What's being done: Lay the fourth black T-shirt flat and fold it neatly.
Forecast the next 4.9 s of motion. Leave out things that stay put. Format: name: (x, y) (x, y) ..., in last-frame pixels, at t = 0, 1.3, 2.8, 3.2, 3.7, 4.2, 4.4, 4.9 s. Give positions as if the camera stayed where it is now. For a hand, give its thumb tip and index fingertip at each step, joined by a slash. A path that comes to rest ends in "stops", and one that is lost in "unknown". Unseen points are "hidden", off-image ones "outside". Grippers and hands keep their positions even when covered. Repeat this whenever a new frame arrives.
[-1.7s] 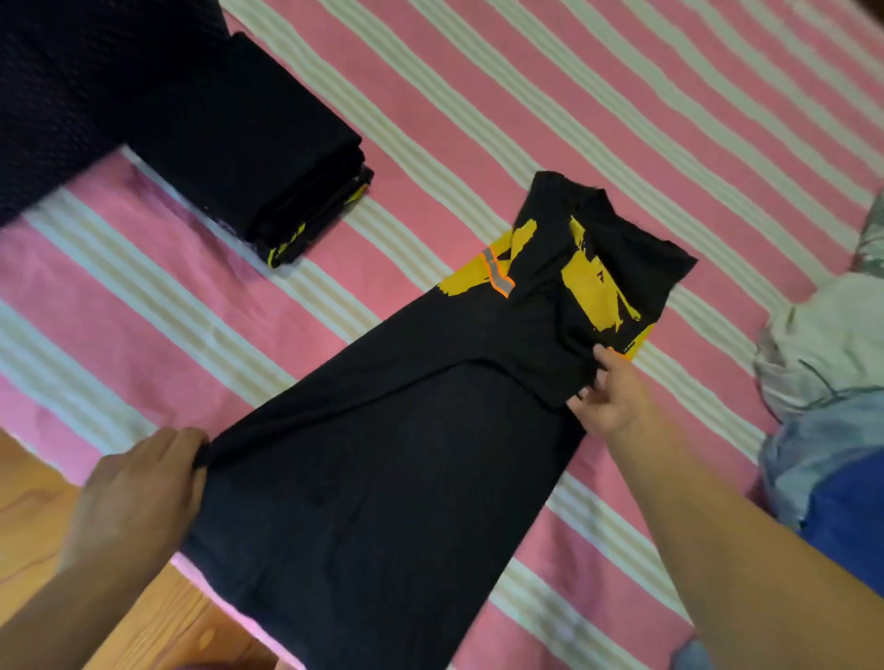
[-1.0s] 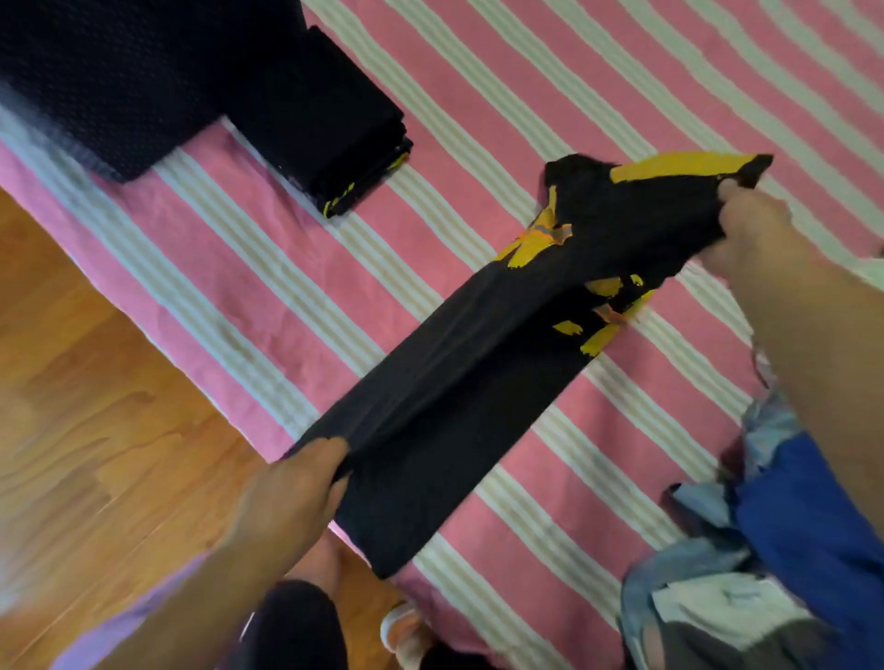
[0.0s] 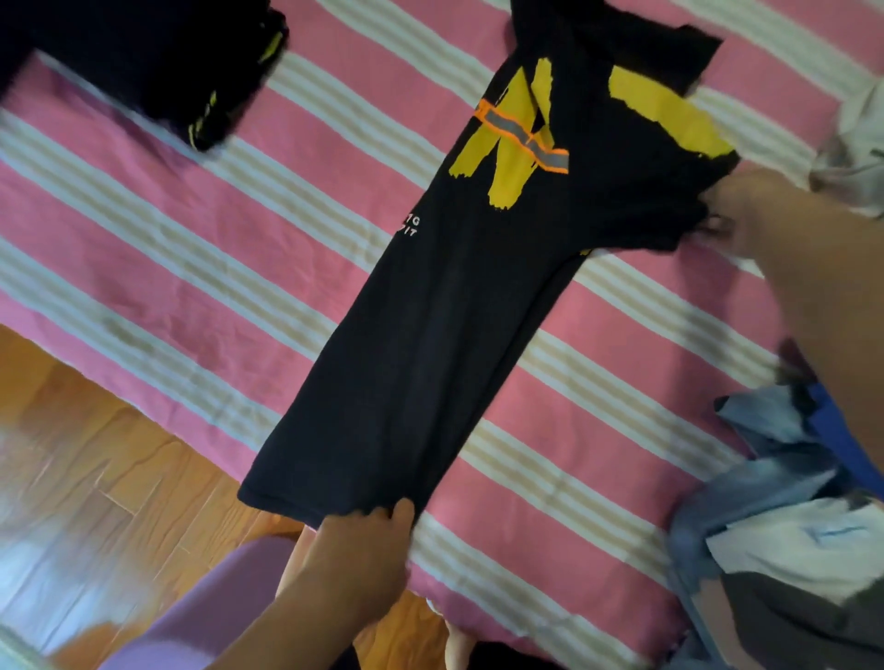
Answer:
black T-shirt with yellow print: (477, 263) (539, 231) (516, 244) (514, 239) (510, 240) (515, 233) (514, 221) (453, 315)
left hand: (407, 553)/(408, 515) (636, 132)/(643, 95) (517, 187)/(508, 188) (549, 86)/(539, 73) (544, 78)/(525, 43) (562, 16)/(552, 30) (560, 7)/(568, 3) (385, 214)/(431, 201)
right hand: (695, 198)/(686, 187) (745, 177)/(722, 176) (639, 100)/(633, 97) (641, 98)/(649, 106) (604, 101)/(639, 59) (647, 81)/(658, 77) (664, 60)/(672, 38) (604, 328)/(572, 270)

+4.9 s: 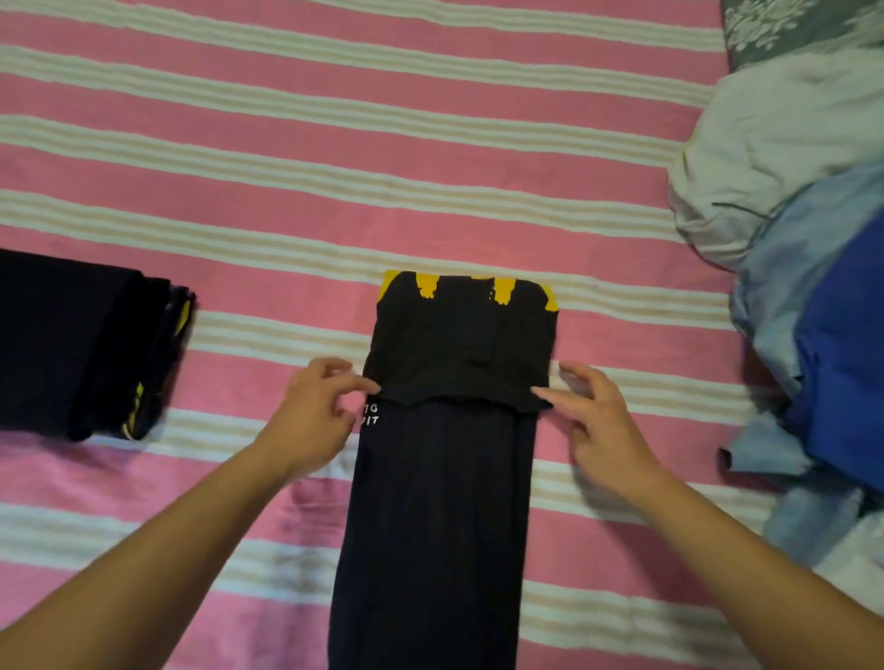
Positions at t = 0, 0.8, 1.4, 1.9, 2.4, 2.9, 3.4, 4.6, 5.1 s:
black T-shirt with yellow print: (445, 470) (443, 486) (443, 486) (438, 518) (431, 515) (431, 518) outside (425, 564) (445, 476)
left hand: (343, 415)/(382, 389) (444, 348)/(451, 294) outside outside outside outside outside outside/(381, 661) (365, 442)/(357, 419)
right hand: (588, 429)/(534, 389) (494, 346)/(509, 291) outside outside outside outside outside outside/(447, 641) (526, 431)/(517, 404)

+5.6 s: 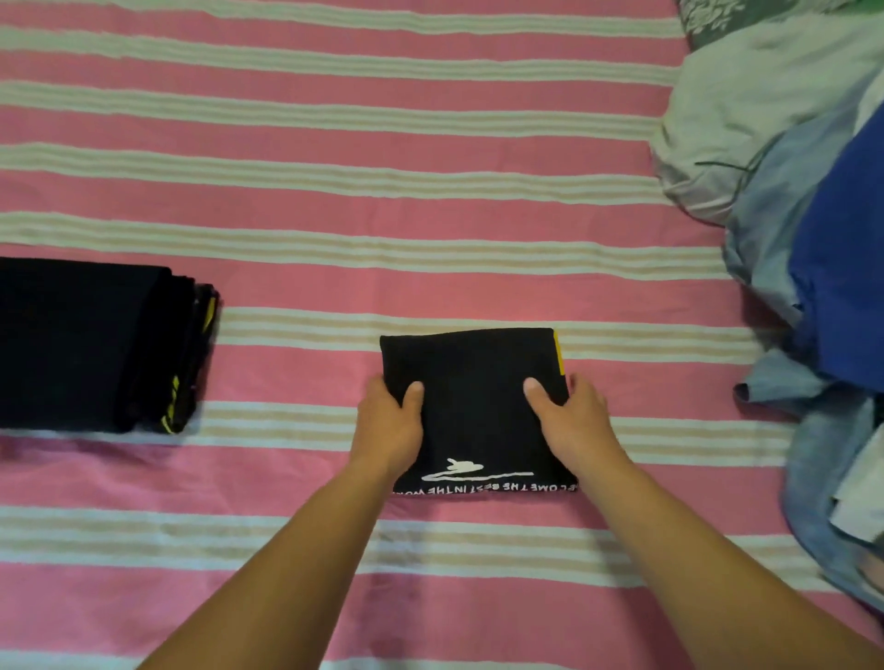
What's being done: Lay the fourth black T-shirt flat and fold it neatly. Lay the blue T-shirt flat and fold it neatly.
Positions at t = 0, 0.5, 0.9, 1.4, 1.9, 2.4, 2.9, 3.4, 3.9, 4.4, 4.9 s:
black T-shirt with yellow print: (474, 410) (96, 413) (55, 330) (68, 339) stops
blue T-shirt with yellow lettering: (843, 269) (843, 269) (843, 269) (843, 269) (843, 269) (843, 269) outside outside outside (626, 60) (840, 16)
left hand: (415, 382)/(401, 385) outside outside (73, 304)/(67, 257) (542, 318)/(529, 229) outside unknown
right hand: (526, 379)/(555, 384) (166, 378)/(156, 370) (138, 303)/(178, 258) (99, 325)/(123, 272) outside outside outside unknown

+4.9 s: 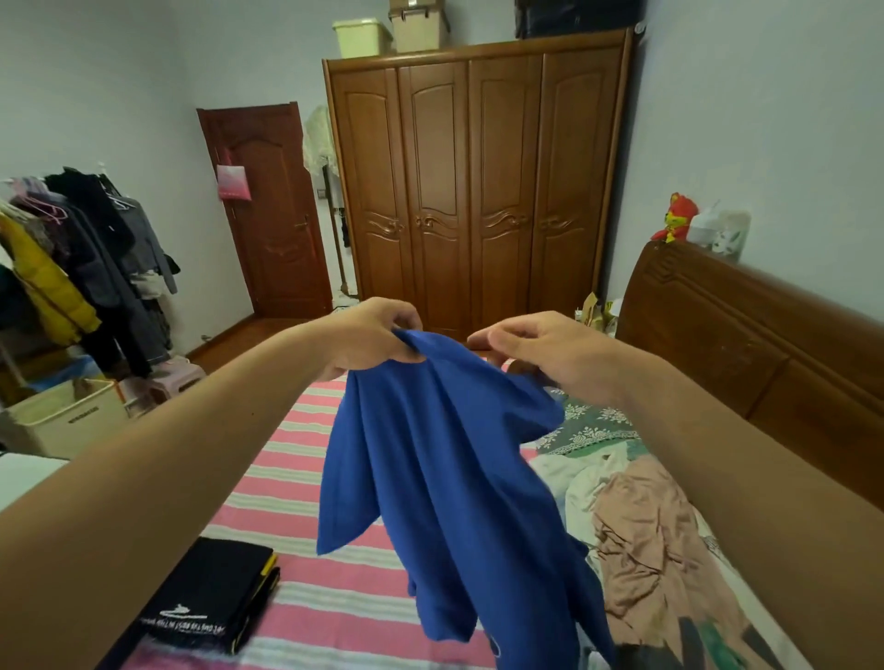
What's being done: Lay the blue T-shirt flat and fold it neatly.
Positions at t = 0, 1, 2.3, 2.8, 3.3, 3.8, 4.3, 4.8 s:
blue T-shirt with yellow lettering: (463, 490) (403, 529) (450, 508) (460, 530) outside (440, 443) (385, 440) (390, 628)
left hand: (418, 361)/(421, 351) (327, 430)/(325, 426) (273, 572)/(268, 575) (266, 512)/(275, 502) outside (245, 332)/(245, 321) (153, 457)/(158, 448) outside
right hand: (486, 342)/(467, 341) (472, 332)/(450, 333) (533, 320)/(528, 305) (614, 420)/(598, 407) outside (604, 355)/(605, 341) (542, 477)/(540, 460) outside

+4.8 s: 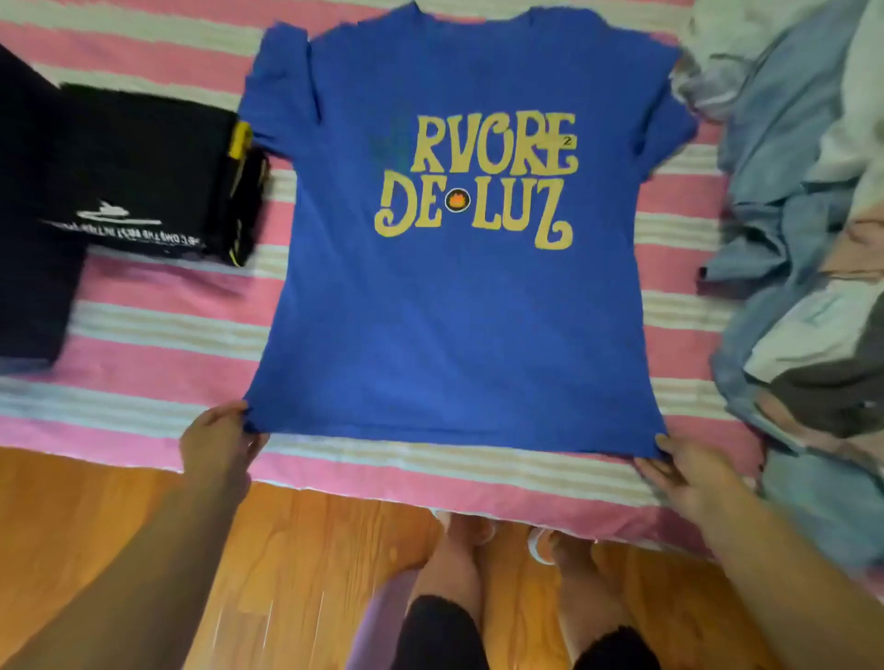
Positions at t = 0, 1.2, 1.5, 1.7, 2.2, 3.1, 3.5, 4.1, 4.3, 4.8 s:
blue T-shirt with yellow lettering: (463, 235) (428, 281) (450, 259) (477, 237) (436, 264) (449, 287) (472, 279) stops
left hand: (250, 418)/(249, 406) (548, 265)/(539, 232) (551, 271)/(545, 228) (556, 261)/(545, 231) (481, 220)/(491, 218) (612, 494)/(598, 475) (632, 540)/(628, 509) (632, 519)/(619, 515) (642, 501)/(620, 492) (635, 511)/(625, 513)
right hand: (653, 440)/(652, 434) (653, 161)/(672, 159) (725, 170)/(731, 178) (705, 163)/(696, 179) (513, 186)/(522, 199) (690, 148)/(676, 140) (768, 104)/(755, 90) (698, 208)/(706, 187) (666, 217)/(663, 172) (709, 215)/(719, 220)

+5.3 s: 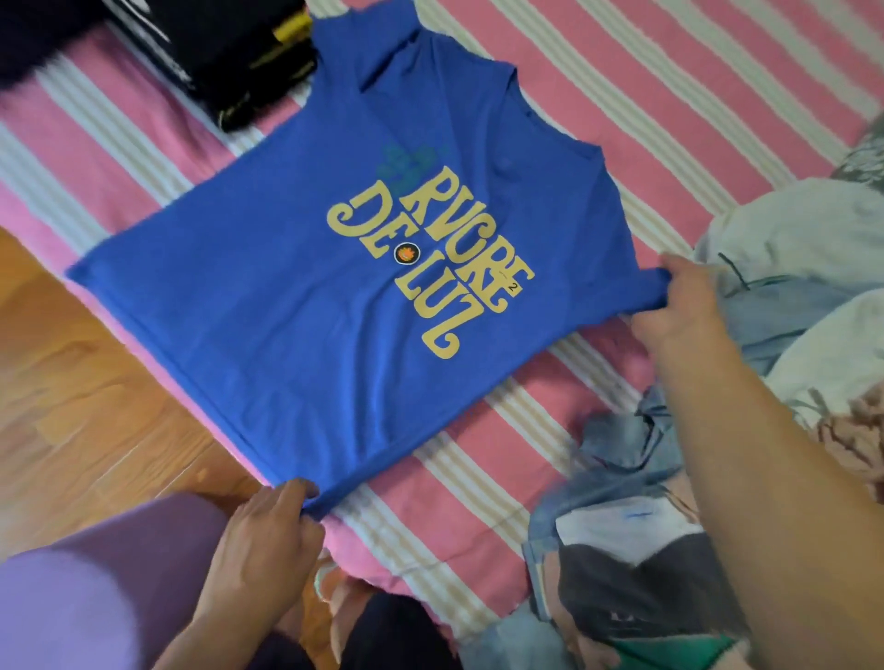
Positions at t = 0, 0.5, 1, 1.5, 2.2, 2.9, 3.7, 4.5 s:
blue T-shirt with yellow lettering: (380, 276) (331, 243) (344, 237) (345, 232) (384, 256) (370, 257) (360, 259) (341, 244)
left hand: (301, 533)/(307, 518) (178, 343)/(167, 330) (234, 410)/(189, 423) (258, 437)/(266, 448) (241, 440)/(213, 413) (133, 312)/(119, 315) (240, 375)/(222, 373) (240, 425)/(247, 460)
right hand: (647, 262)/(645, 263) (460, 88)/(474, 97) (539, 211)/(559, 185) (570, 208)/(568, 194) (523, 188)/(531, 165) (391, 183)/(374, 138) (457, 160)/(443, 130) (551, 228)/(576, 228)

